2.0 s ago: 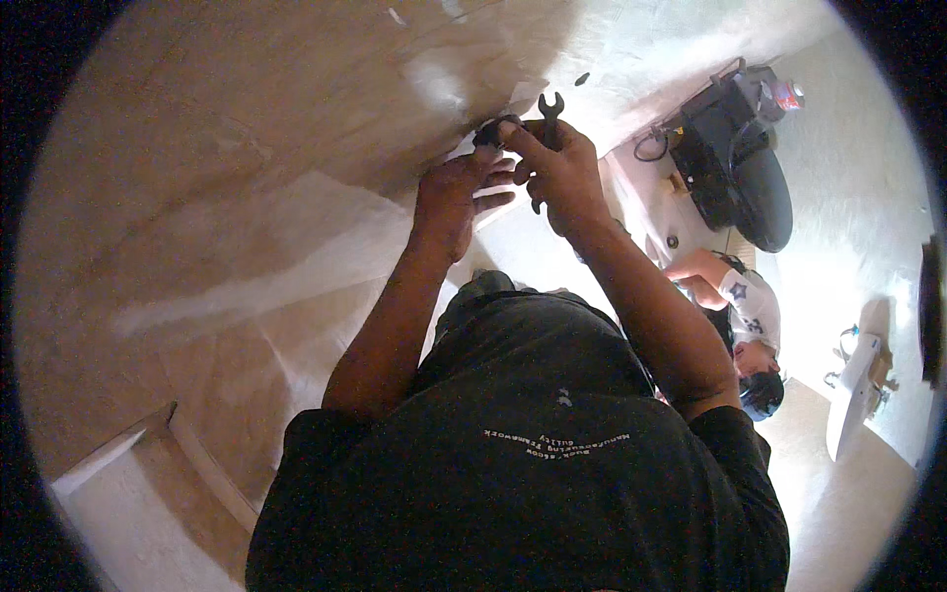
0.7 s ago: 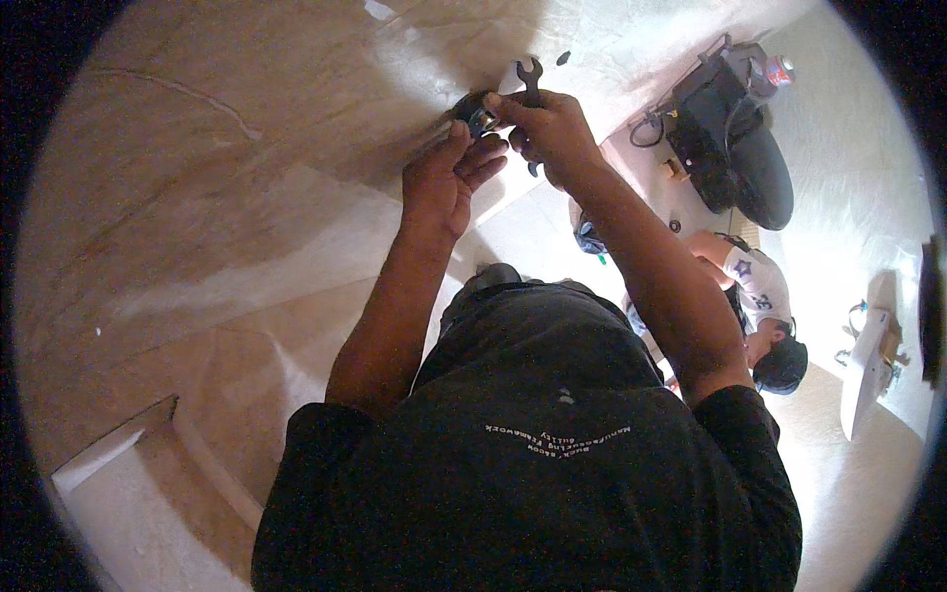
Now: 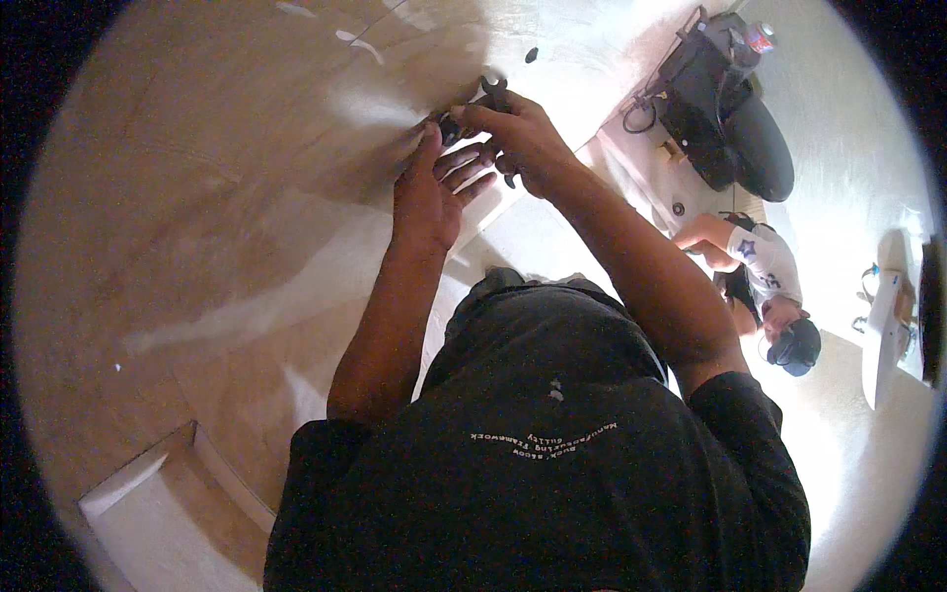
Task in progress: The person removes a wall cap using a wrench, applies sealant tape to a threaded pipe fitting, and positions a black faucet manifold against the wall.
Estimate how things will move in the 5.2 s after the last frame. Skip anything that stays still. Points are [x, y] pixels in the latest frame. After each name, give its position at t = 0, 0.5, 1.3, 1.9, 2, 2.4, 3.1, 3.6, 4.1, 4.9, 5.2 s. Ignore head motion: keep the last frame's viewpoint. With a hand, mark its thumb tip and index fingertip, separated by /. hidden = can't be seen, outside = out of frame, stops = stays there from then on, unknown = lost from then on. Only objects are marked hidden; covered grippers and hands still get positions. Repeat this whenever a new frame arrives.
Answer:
open-end metal wrench: [502, 126] [501, 123] [629, 182] [715, 250] [706, 246] [683, 284] [634, 338] [625, 398] [633, 387] stops
round black flange cap: [447, 127] [446, 133] [561, 165] [651, 218] [654, 225] [675, 272] [649, 329] [650, 398] [694, 341] stops
left hand: [431, 128]/[455, 129] [429, 130]/[458, 133] [560, 185]/[537, 142] [665, 207]/[660, 201] [655, 215]/[647, 211] [652, 256]/[644, 261] [635, 304]/[617, 293] [546, 288]/[564, 267] [537, 289]/[559, 271] [538, 294]/[552, 271] [531, 286]/[544, 264]
right hand: [460, 110]/[465, 119] [461, 114]/[464, 120] [593, 180]/[578, 168] [679, 229]/[662, 223] [671, 232]/[658, 231] [660, 267]/[653, 271] [621, 319]/[621, 315] [616, 390]/[615, 390] [626, 385]/[626, 385] [607, 357]/[605, 357] [588, 324]/[585, 322]

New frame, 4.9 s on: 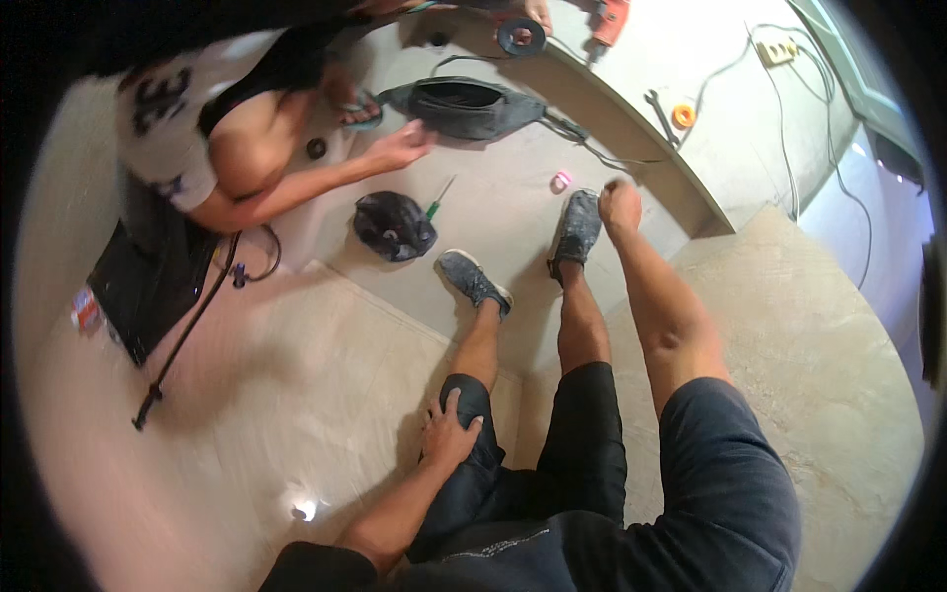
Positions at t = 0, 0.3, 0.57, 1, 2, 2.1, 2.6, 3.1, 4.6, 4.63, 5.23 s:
black faucet manifold: outside outside outside outside outside outside outside outside [518, 93] [522, 92] [502, 129]
left hand: [480, 421]/[453, 390] [475, 420]/[450, 391] [478, 421]/[452, 393] [491, 423]/[466, 398] [471, 404]/[448, 377] [458, 394]/[442, 371] [352, 389]/[361, 394] [377, 468]/[385, 461] [401, 518]/[409, 509] [398, 517]/[406, 508] [384, 504]/[394, 491]
right hand: [607, 189]/[608, 187] [547, 247]/[548, 245] [510, 246]/[514, 244] [491, 237]/[495, 233] [502, 212]/[510, 200] [475, 221]/[486, 205] [501, 260]/[508, 236] [660, 150]/[651, 150] [486, 133]/[514, 130] [491, 133]/[517, 130] [451, 230]/[502, 177]

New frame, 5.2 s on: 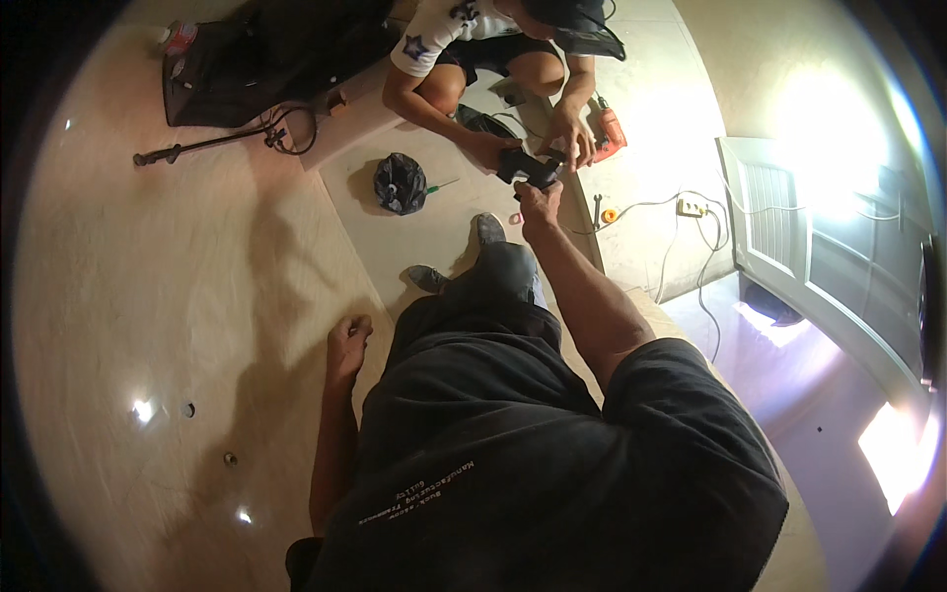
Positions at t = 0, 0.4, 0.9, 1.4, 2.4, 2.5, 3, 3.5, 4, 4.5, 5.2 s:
black faucet manifold: [528, 167] [519, 170] [505, 175] [406, 220] [280, 418] [278, 427] [282, 430] [288, 443] [306, 458] [292, 465] [290, 482]
left hand: [368, 320]/[367, 322] [398, 270]/[394, 269] [449, 230]/[443, 215] [404, 253]/[331, 184] [252, 431]/[261, 405] [254, 440]/[261, 415] [292, 452]/[299, 432] [304, 475]/[306, 451] [319, 490]/[324, 463] [309, 501]/[307, 470] [303, 516]/[302, 482]
right hand: [516, 184]/[538, 180] [503, 186]/[528, 182] [492, 204]/[525, 186] [433, 253]/[453, 192] [287, 392]/[283, 386] [283, 398]/[279, 393] [269, 409]/[267, 396] [276, 415]/[269, 400] [296, 440]/[288, 420] [281, 437]/[272, 419] [272, 446]/[260, 428]

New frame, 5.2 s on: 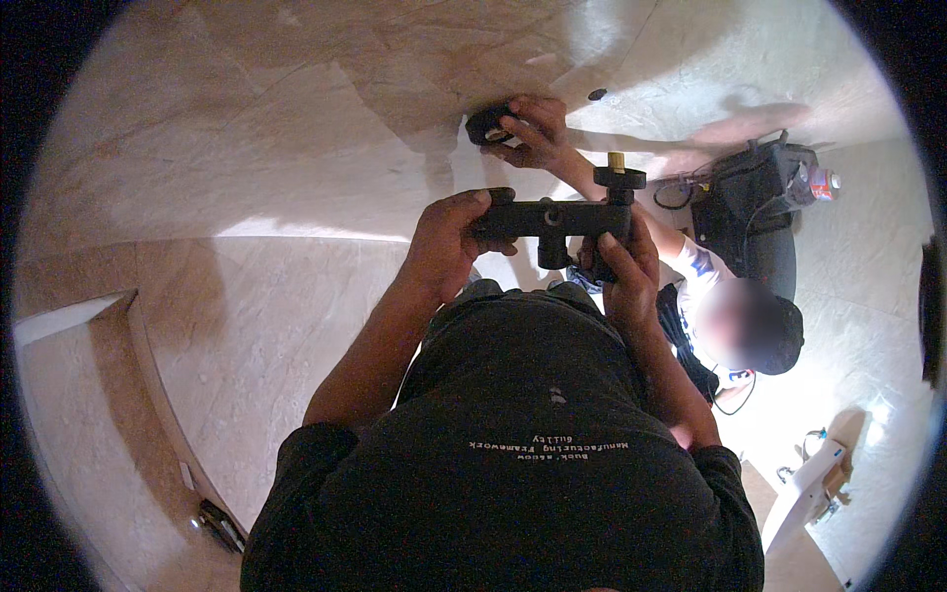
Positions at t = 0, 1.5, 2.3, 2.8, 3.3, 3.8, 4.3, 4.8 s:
round black flange cap: [490, 126] [482, 120] [491, 74] stops
black faucet manifold: [552, 219] [552, 202] [552, 121] [544, 111] [552, 111] [552, 113] [551, 110] [547, 155]
left hand: [477, 189]/[507, 197] [463, 116]/[481, 121] [466, 58]/[502, 75] [474, 98]/[493, 106] [479, 89]/[502, 97] [489, 95]/[507, 103] [481, 84]/[504, 92] [504, 162]/[493, 125]
right hand: [606, 235]/[604, 208] [605, 216]/[598, 194] [602, 127]/[590, 121] [593, 117]/[583, 113] [600, 116]/[588, 112] [601, 115]/[589, 112] [601, 114]/[589, 109] [602, 166]/[594, 136]

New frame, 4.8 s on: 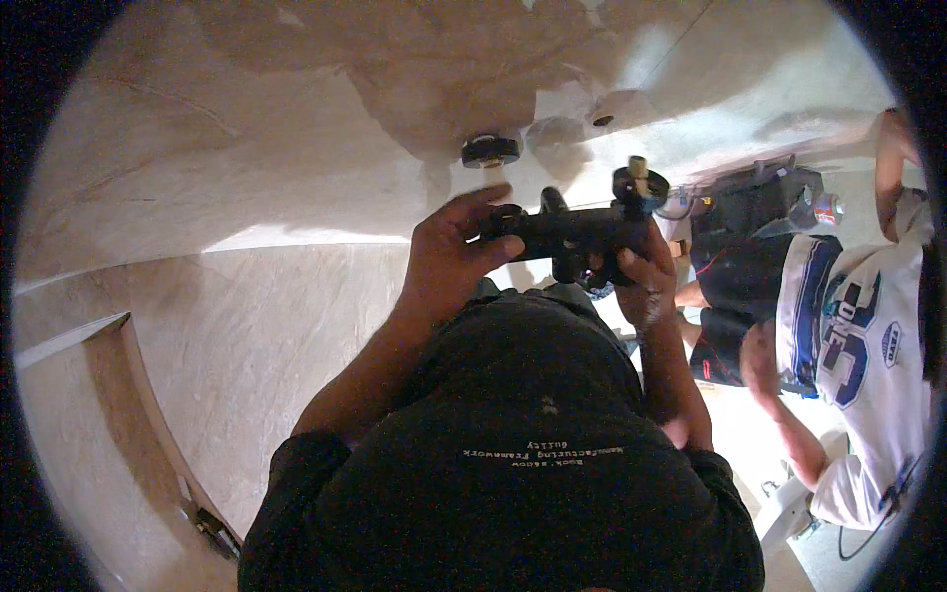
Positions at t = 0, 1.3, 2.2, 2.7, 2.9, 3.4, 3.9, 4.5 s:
black faucet manifold: [565, 234] [521, 354] [582, 376] [585, 369] [582, 357] [591, 345] [651, 357] [664, 361]
left hand: [517, 246]/[503, 192] [489, 336]/[485, 324] [561, 365]/[556, 338] [566, 353]/[558, 340] [563, 337]/[556, 323] [577, 319]/[589, 289] [624, 329]/[648, 311] [632, 340]/[666, 295]
right hand: [627, 251]/[617, 205] [527, 376]/[543, 355] [596, 389]/[602, 369] [602, 385]/[603, 371] [598, 376]/[599, 363] [614, 364]/[618, 353] [667, 388]/[670, 362] [675, 397]/[683, 364]

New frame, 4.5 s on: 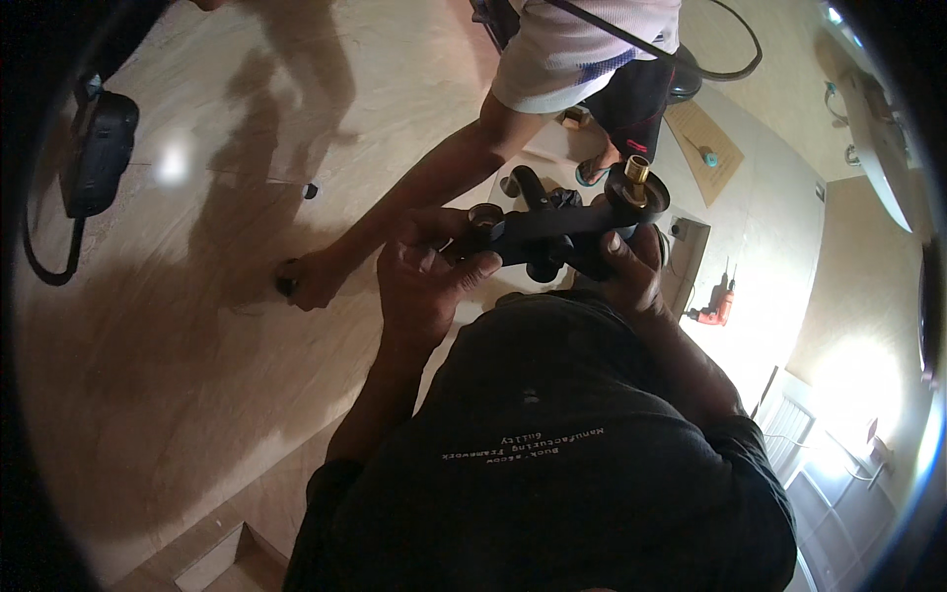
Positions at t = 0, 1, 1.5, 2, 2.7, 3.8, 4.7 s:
black faucet manifold: [553, 229] [543, 245] [526, 264] [529, 269] [537, 238] [573, 257] [547, 267]
left hand: [493, 260]/[462, 202] [497, 271]/[479, 210] [495, 287]/[485, 238] [495, 285]/[497, 225] [493, 200]/[531, 211] [598, 231]/[587, 243] [565, 262]/[558, 270]
right hand: [610, 234]/[596, 200] [600, 260]/[605, 206] [570, 296]/[579, 238] [570, 313]/[584, 248] [547, 286]/[568, 249] [610, 285]/[617, 274] [585, 292]/[589, 277]

